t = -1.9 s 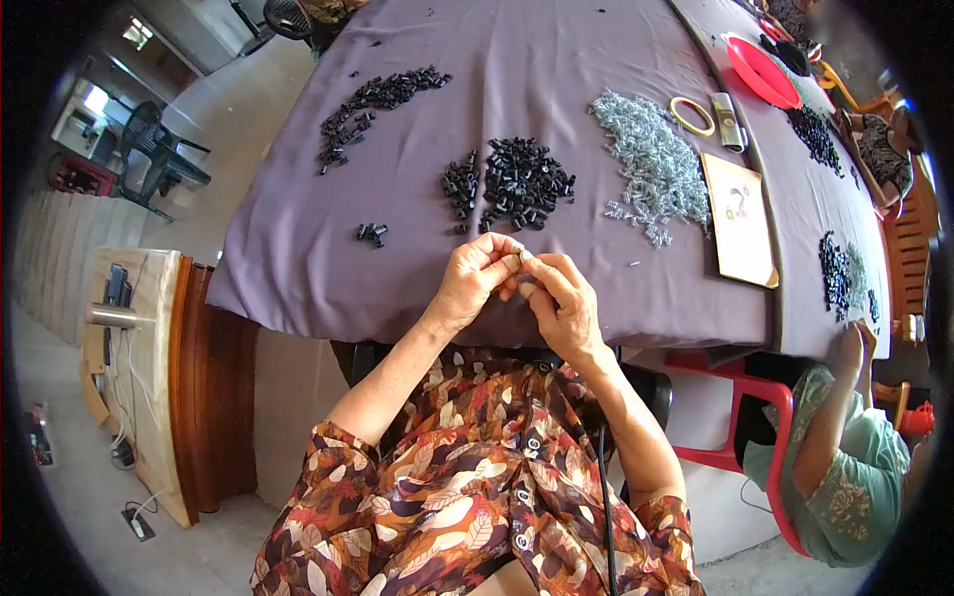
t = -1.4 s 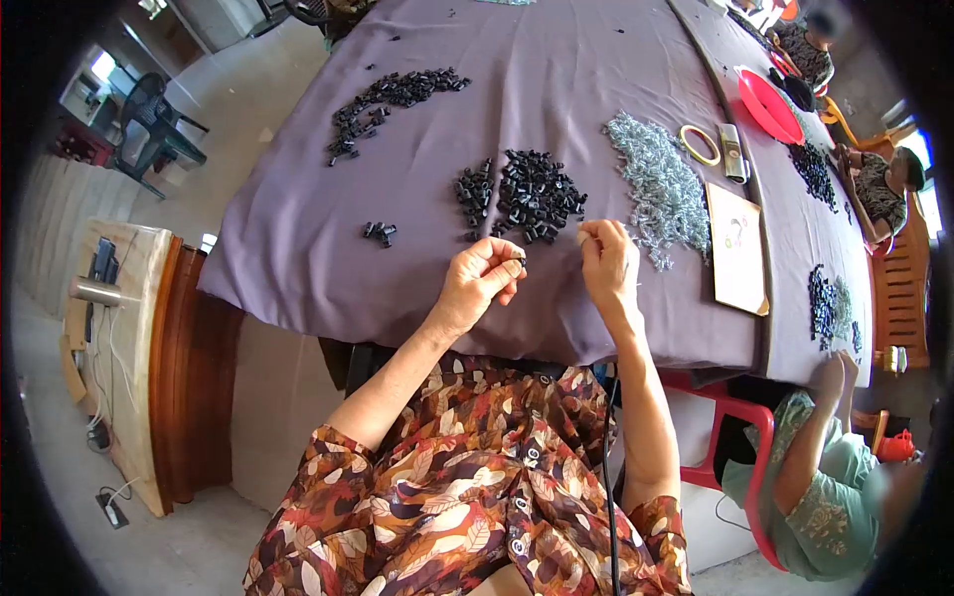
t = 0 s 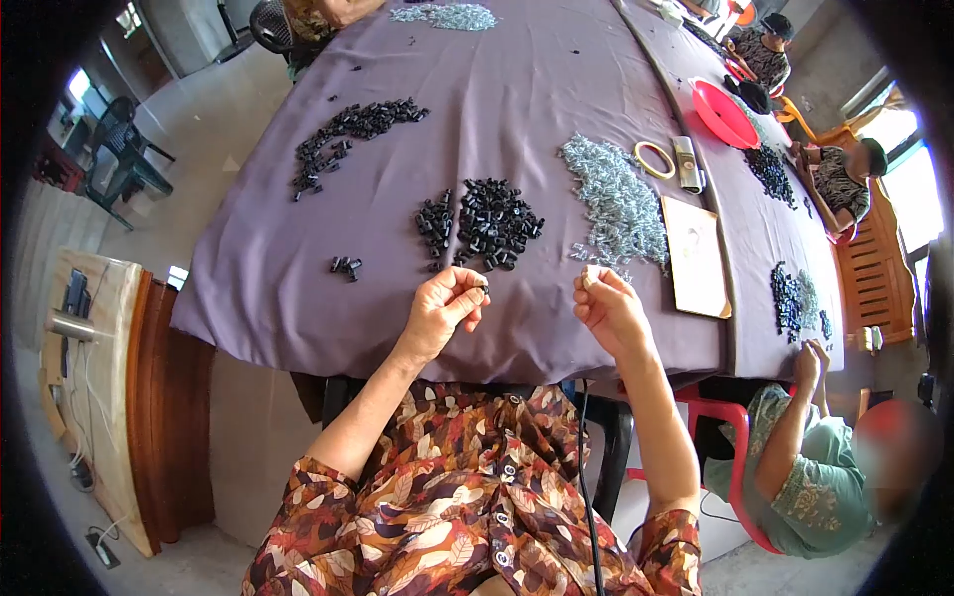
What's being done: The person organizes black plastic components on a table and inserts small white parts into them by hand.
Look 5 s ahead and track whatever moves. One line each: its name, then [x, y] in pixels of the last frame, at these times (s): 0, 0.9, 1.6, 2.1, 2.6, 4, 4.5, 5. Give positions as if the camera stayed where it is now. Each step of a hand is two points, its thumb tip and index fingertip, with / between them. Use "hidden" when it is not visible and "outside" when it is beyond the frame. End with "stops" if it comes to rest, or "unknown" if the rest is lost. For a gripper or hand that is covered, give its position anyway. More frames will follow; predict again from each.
black plastic socket: [483, 289] [484, 289] [486, 290] [486, 291] [487, 291] [501, 299] stops
right hand: [593, 271]/[591, 274] [579, 205]/[574, 201] [540, 238]/[542, 228] [536, 241]/[541, 229] [550, 256]/[549, 243] [526, 297]/[522, 292] [516, 304]/[517, 301] [514, 307]/[516, 303]

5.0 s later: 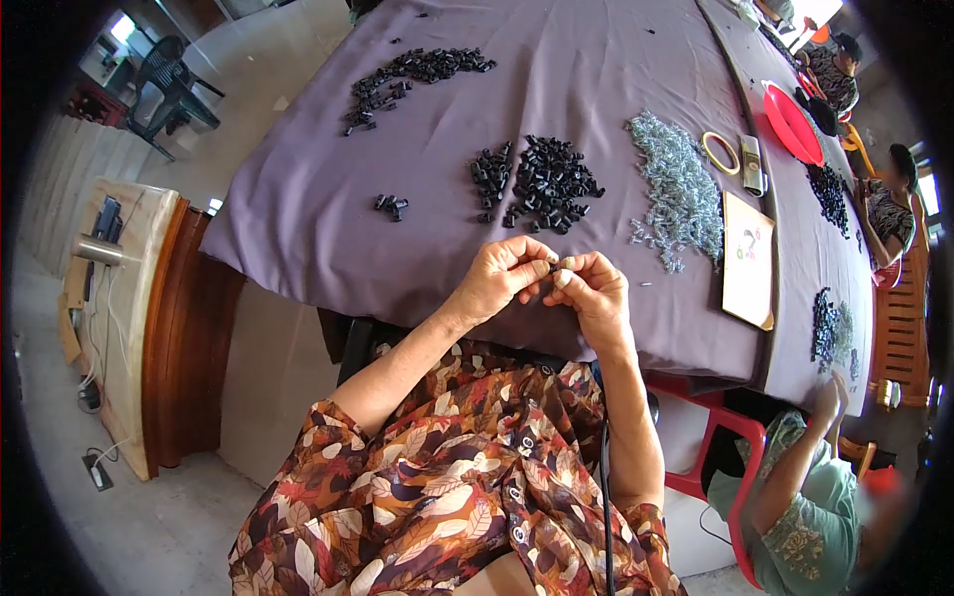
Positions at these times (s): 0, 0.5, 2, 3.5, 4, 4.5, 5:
left hand: [547, 263]/[553, 264] [548, 263]/[554, 265] [551, 277]/[552, 279] [556, 278]/[552, 267] [515, 247]/[508, 242] [428, 216]/[423, 217] [449, 193]/[446, 191]
right hand: [562, 272]/[565, 269] [560, 273]/[566, 273] [557, 280]/[567, 282] [541, 290]/[548, 276] [608, 284]/[612, 267] [651, 283]/[654, 278] [653, 275]/[654, 264]

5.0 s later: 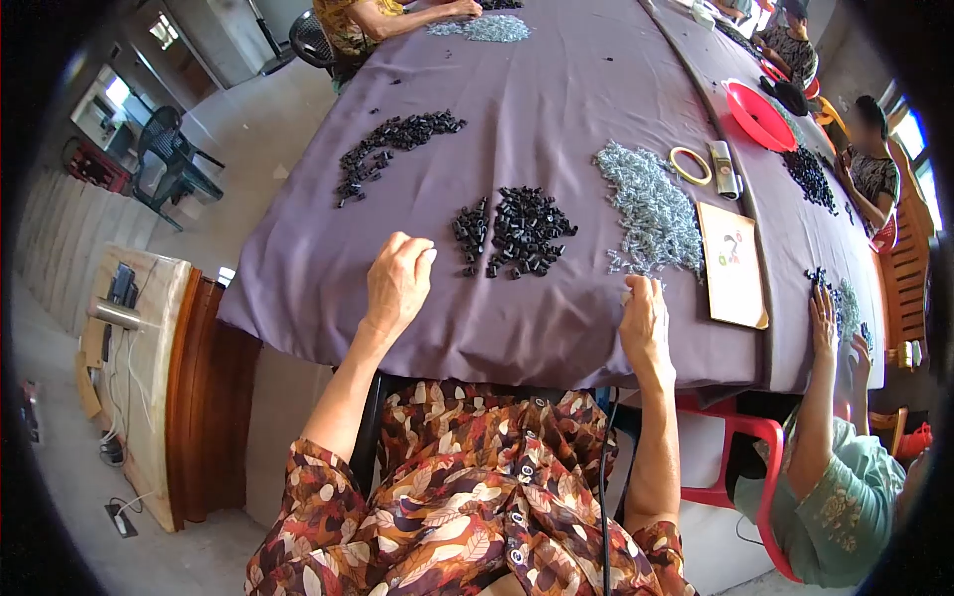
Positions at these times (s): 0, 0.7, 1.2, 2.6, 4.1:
left hand: [430, 252]/[427, 251] [495, 210]/[480, 193] [513, 213]/[515, 209] [525, 174]/[522, 170] [549, 194]/[551, 194]
right hand: [631, 299]/[630, 288] [603, 291]/[608, 289] stops

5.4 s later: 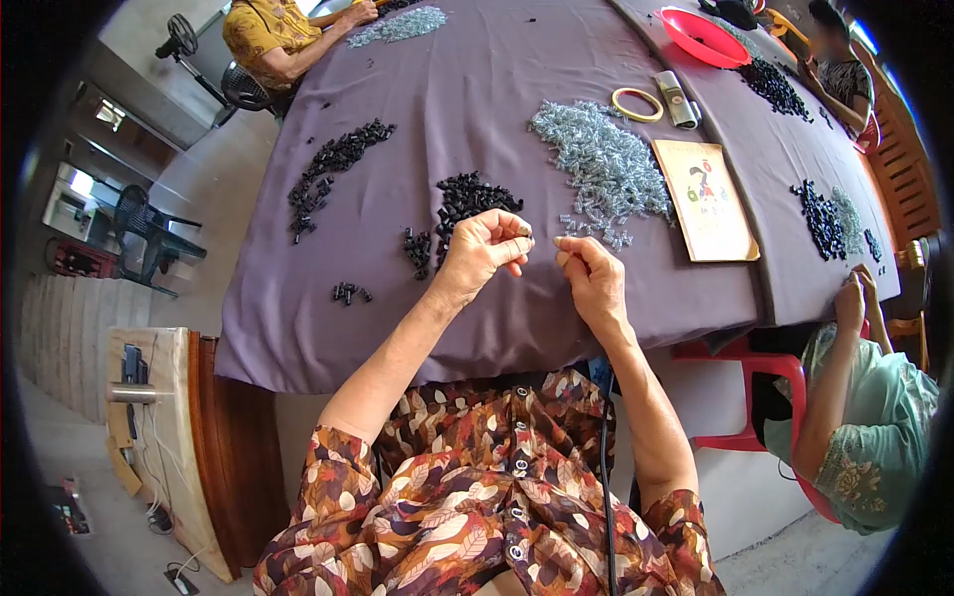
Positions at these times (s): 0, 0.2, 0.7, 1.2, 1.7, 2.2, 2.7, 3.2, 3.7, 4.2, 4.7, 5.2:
black plastic socket: hidden hidden hidden hidden hidden [515, 274] [515, 292] [505, 309] [492, 295] [494, 296] [499, 300] [498, 304]
small black plastic plug: [529, 238] [536, 251] [525, 259] [515, 265] [515, 265] [515, 265] [515, 265] [515, 265] [516, 274] [517, 284] [504, 293] [503, 298]
small clear LED bulb: [559, 238] [563, 237] [563, 240] [558, 244] [555, 246] [545, 252] [520, 283] hidden hidden hidden hidden hidden
left hand: [528, 242]/[528, 234] [535, 256]/[536, 249] [517, 271]/[524, 261] [454, 258]/[457, 248] [453, 255]/[457, 248] [511, 277]/[518, 262] [513, 292]/[518, 283] [500, 309]/[508, 301] [484, 295]/[489, 289] [487, 297]/[491, 291] [492, 300]/[496, 297] [492, 301]/[497, 301]
right hand: [564, 256]/[562, 246] [567, 253]/[563, 243] [566, 251]/[565, 246] [562, 255]/[563, 248] [561, 257]/[562, 251] [551, 267]/[550, 259] [532, 290]/[529, 282] [509, 312]/[520, 306] [516, 272]/[516, 261] [512, 286]/[518, 286] [505, 293]/[512, 297] [502, 299]/[512, 303]

